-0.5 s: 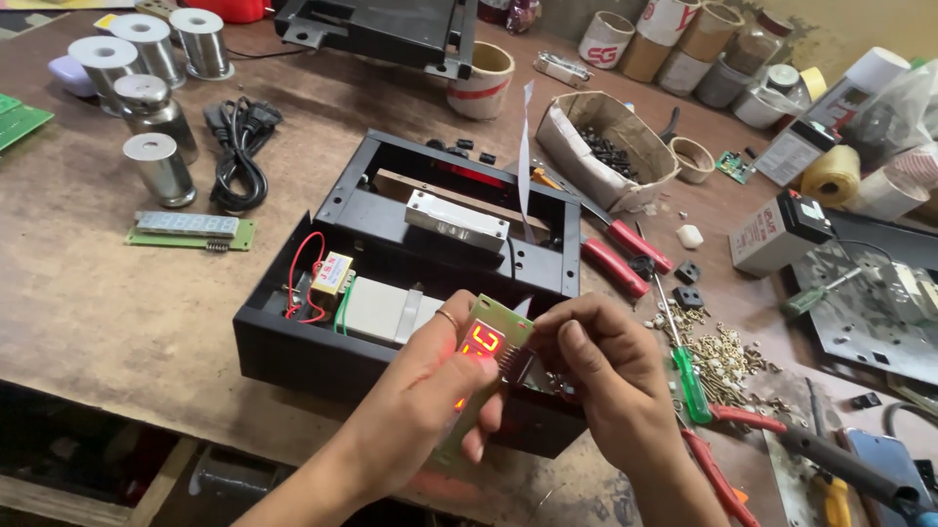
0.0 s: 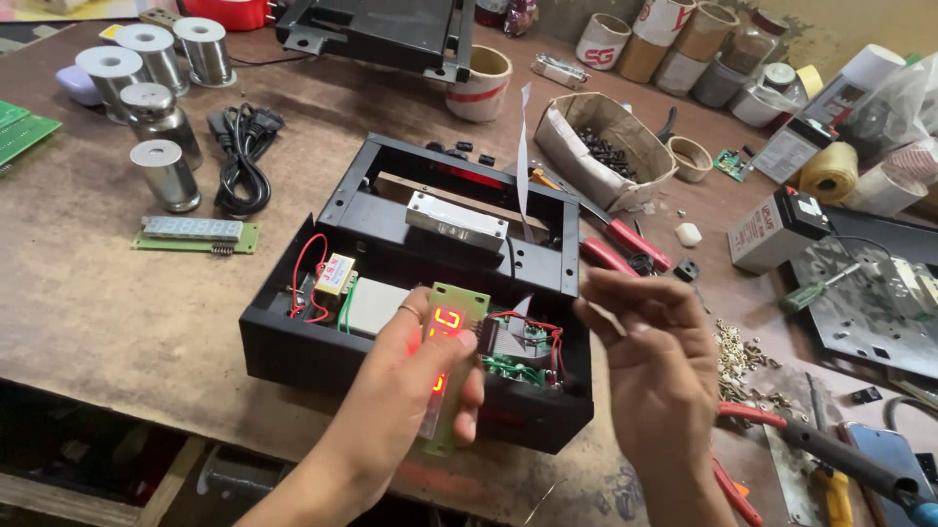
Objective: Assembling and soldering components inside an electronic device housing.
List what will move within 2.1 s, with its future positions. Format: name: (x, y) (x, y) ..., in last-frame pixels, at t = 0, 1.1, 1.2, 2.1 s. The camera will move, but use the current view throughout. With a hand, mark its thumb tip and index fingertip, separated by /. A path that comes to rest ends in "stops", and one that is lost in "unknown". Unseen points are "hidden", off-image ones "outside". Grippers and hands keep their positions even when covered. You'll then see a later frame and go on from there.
green circuit board with lit red LED display: (447, 366) (479, 269) (483, 265) (538, 304)
left hand: (470, 336)/(474, 329) (495, 239)/(498, 239) (496, 238)/(500, 243) (563, 293)/(569, 290)
right hand: (628, 327)/(619, 289) (551, 345)/(572, 287) (558, 332)/(570, 294) (578, 317)/(553, 312)

